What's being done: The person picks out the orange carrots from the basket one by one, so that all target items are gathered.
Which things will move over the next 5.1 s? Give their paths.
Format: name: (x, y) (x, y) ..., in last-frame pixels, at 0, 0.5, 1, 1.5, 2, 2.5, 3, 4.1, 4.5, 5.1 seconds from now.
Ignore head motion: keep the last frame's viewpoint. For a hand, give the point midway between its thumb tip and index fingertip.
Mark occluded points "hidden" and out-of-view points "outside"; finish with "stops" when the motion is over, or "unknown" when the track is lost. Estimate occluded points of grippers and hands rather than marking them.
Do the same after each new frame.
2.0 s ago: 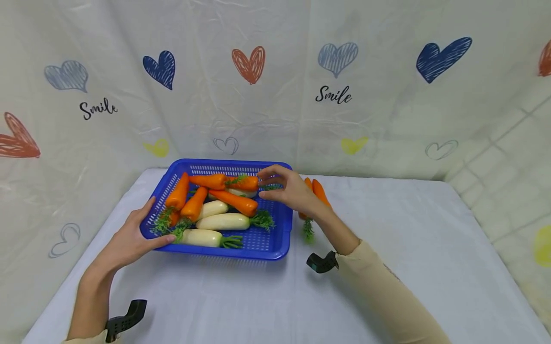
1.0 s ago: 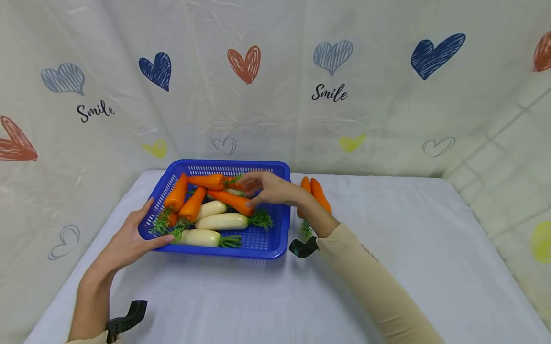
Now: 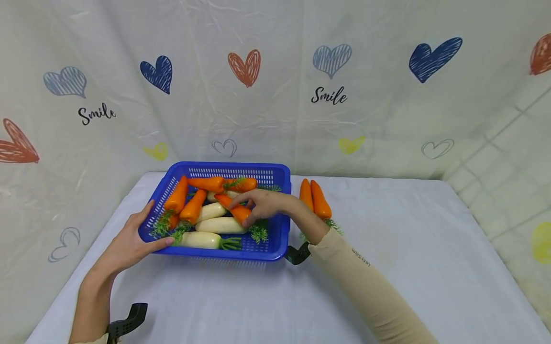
orange carrot with green top: (236, 209) (234, 204) (234, 198) (235, 185) (241, 175) (257, 172) (273, 167) (301, 169) (308, 173) (324, 177)
right hand: (243, 217) (240, 212) (240, 205) (243, 193) (247, 183) (264, 178) (281, 174) (310, 174) (317, 178) (334, 182)

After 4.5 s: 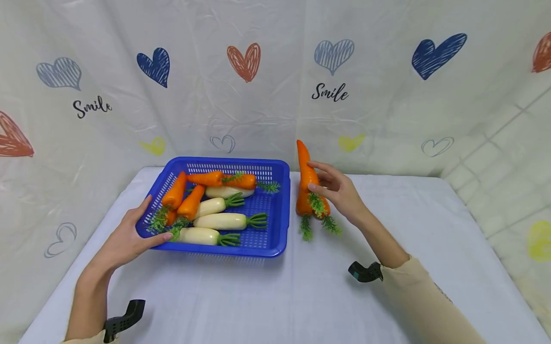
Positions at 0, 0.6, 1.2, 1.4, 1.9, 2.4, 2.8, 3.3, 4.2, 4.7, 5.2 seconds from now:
orange carrot with green top: (307, 170) (322, 175) (330, 179) (333, 181) (338, 185) (335, 192) (334, 195) stops
right hand: (316, 175) (334, 180) (339, 186) (342, 188) (346, 192) (344, 197) (342, 198) (342, 201) (340, 189) (329, 183) (317, 181)

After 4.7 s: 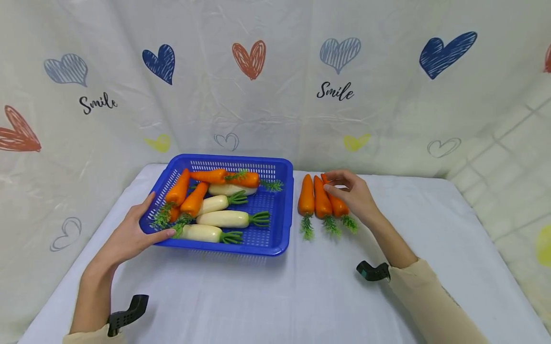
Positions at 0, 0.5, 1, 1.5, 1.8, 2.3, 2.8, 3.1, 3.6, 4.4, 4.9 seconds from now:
right hand: (333, 182) (321, 181) (309, 178) (300, 175) (295, 172) (285, 172) (277, 171) (269, 171) (267, 171) (258, 176) (254, 179)

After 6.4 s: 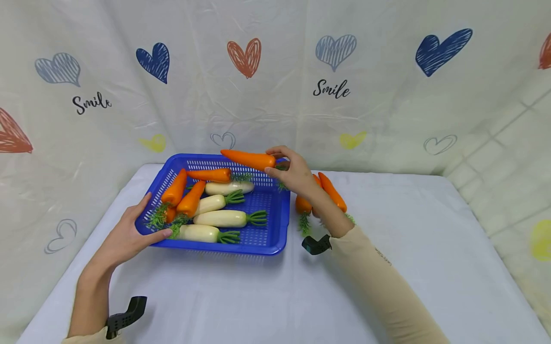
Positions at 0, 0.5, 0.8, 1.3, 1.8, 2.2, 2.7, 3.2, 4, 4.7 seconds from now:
orange carrot with green top: (251, 160) (270, 154) (281, 156) (297, 156) (310, 158) (321, 159) (330, 165) (335, 169) (348, 178) (350, 192)
right hand: (272, 162) (292, 159) (302, 161) (318, 163) (330, 165) (339, 168) (348, 173) (353, 179) (367, 187) (368, 197)

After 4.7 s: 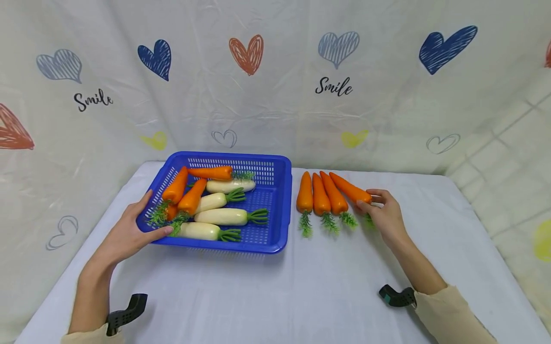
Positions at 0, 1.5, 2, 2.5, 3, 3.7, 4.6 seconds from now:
right hand: (370, 196) (368, 190) (350, 177) (324, 176) (305, 174) (283, 177) (261, 177)

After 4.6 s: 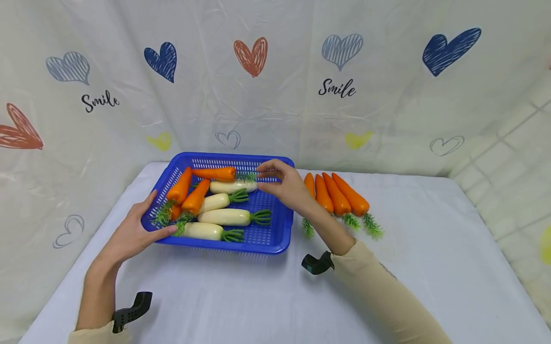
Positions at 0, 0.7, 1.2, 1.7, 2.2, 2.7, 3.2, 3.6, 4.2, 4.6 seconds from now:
orange carrot with green top: (217, 174) (217, 174) (217, 174) (217, 174) (218, 175) (219, 173) (226, 169) (243, 164) (267, 165) (267, 161)
right hand: (264, 178) (251, 177) (251, 175) (248, 177) (249, 183) (251, 179) (253, 172) (266, 159) (279, 152) (287, 150)

